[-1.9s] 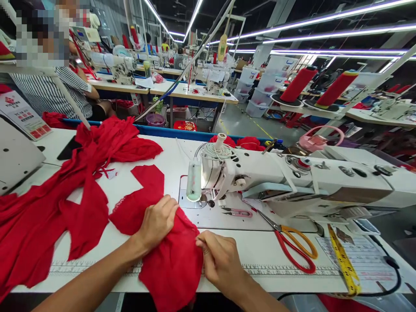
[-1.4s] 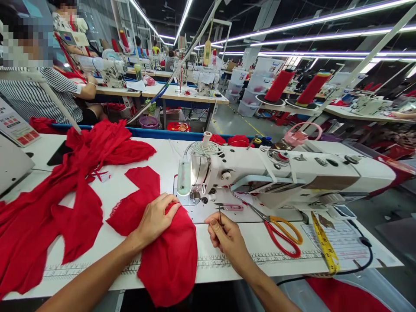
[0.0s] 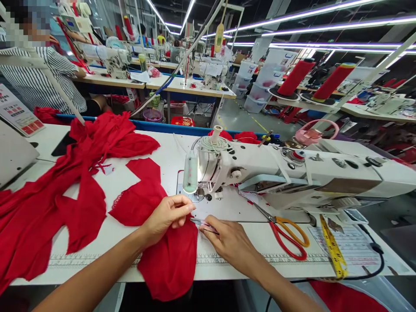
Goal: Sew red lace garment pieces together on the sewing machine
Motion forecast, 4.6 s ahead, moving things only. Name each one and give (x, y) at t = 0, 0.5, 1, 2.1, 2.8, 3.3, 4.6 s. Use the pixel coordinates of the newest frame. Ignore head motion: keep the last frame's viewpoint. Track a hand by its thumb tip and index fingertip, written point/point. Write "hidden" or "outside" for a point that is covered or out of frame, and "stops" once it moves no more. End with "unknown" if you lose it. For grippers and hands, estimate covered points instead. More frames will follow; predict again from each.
red lace garment piece: (159, 238) (162, 233) (164, 240) (169, 238) (168, 237) (167, 239) (167, 241)
pink thread snips: (205, 225) (234, 221) stops
awl with mauve handle: hidden (209, 243) (202, 240) (210, 214) (205, 222) (201, 218) (202, 217)
left hand: (196, 205)/(192, 212) (171, 189)/(178, 187) (185, 216)/(188, 223) (183, 212)/(184, 216) (176, 212)/(181, 196) (171, 208)/(175, 212) (187, 216)/(188, 224)
right hand: (204, 226)/(208, 233) (202, 231)/(207, 234) (201, 232)/(198, 240) (196, 213)/(196, 220) (199, 215)/(196, 223) (194, 215)/(190, 216) (196, 211)/(189, 214)

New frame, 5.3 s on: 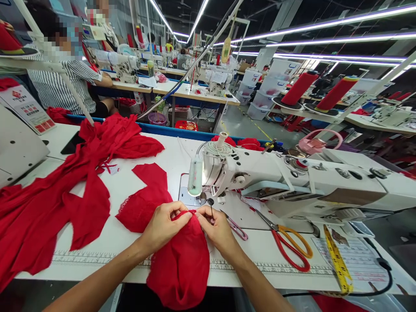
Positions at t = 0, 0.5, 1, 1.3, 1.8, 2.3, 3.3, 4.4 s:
awl with mauve handle: (213, 217) (211, 218) (212, 216) (212, 217) (213, 217) (219, 217) (213, 225) (268, 222)
left hand: (189, 213)/(184, 221) (189, 218)/(188, 224) (192, 218)/(187, 224) (190, 220)/(188, 224) (194, 215)/(187, 222) (192, 211)/(184, 217) (191, 211)/(187, 216) (175, 220)/(184, 220)
right hand: (196, 212)/(193, 218) (196, 213)/(196, 222) (197, 213)/(197, 222) (196, 212)/(196, 222) (196, 212)/(195, 220) (204, 210)/(198, 215) (197, 223)/(200, 229) (231, 212)/(229, 203)

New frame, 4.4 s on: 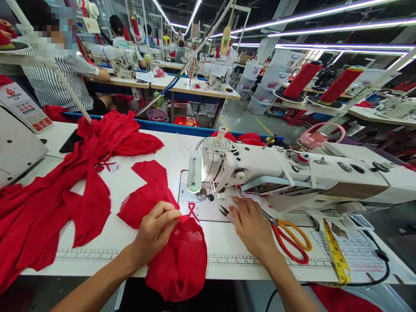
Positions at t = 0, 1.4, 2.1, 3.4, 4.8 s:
red lace garment piece: (168, 236) (161, 232) (163, 229) (163, 230) (139, 234)
awl with mauve handle: (268, 217) (246, 225) stops
small red ribbon loop: (192, 211) (189, 218) (192, 206) (191, 211) (208, 210)
left hand: (175, 217)/(183, 217) (177, 215)/(186, 211) (187, 202)/(188, 206) (186, 205)/(188, 208) (117, 246)/(123, 247)
right hand: (230, 207)/(229, 199) (192, 208)/(192, 213) (193, 206)/(193, 208) (192, 210)/(192, 213) (160, 184)/(158, 180)

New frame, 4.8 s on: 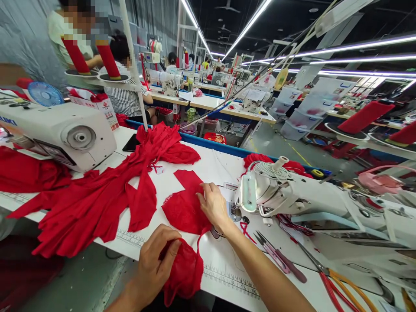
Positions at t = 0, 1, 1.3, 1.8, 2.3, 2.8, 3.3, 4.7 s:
red lace garment piece: (185, 234) (185, 241) (187, 248) (205, 254) (203, 258) (205, 259) (203, 254) (206, 248)
left hand: (175, 239)/(182, 241) (195, 211)/(196, 219) (199, 217)/(198, 224) (194, 227)/(195, 233) (192, 235)/(190, 240) (196, 234)/(192, 240) (188, 235)/(189, 234) (197, 227)/(193, 226)
right hand: (201, 192)/(198, 188) (209, 216)/(209, 205) (211, 229)/(208, 220) (218, 236)/(213, 238) (218, 243)/(219, 250) (219, 241)/(221, 248) (217, 251)/(219, 252) (202, 277)/(210, 257)

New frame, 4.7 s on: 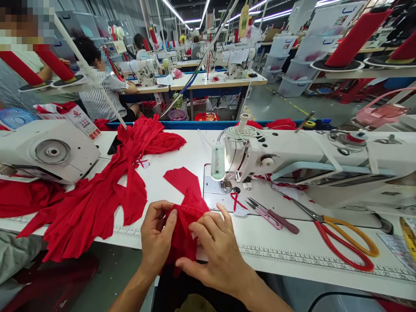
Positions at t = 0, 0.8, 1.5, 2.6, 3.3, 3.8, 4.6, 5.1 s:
left hand: (174, 209)/(172, 209) (172, 218)/(170, 214) (173, 214)/(168, 210) (178, 217)/(177, 204) (180, 220)/(174, 202) (174, 228)/(173, 212) (179, 219)/(171, 197) (182, 218)/(177, 200)
right hand: (184, 251)/(189, 232) (204, 229)/(203, 233) (203, 221)/(207, 229) (208, 221)/(206, 226) (209, 225)/(206, 232) (213, 228)/(206, 230) (207, 226)/(202, 219) (211, 221)/(209, 229)

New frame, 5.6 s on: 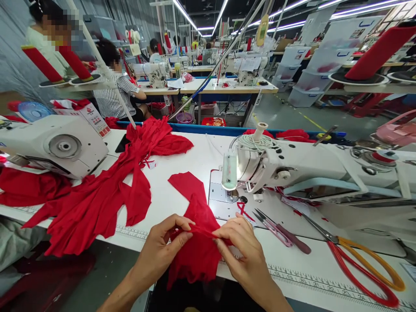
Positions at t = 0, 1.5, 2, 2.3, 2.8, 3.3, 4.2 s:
red lace garment piece: (196, 232) (197, 231) (196, 231) (196, 231) (195, 231) (196, 232) (188, 215)
left hand: (190, 229)/(189, 233) (192, 225)/(183, 212) (191, 220)/(183, 211) (193, 219)/(185, 211) (190, 220)/(187, 216) (188, 229)/(188, 228) (221, 193)/(218, 197)
right hand: (220, 237)/(213, 239) (216, 232)/(215, 240) (214, 232)/(214, 239) (213, 231)/(213, 239) (213, 231)/(212, 238) (213, 232)/(212, 238) (217, 208)/(227, 219)

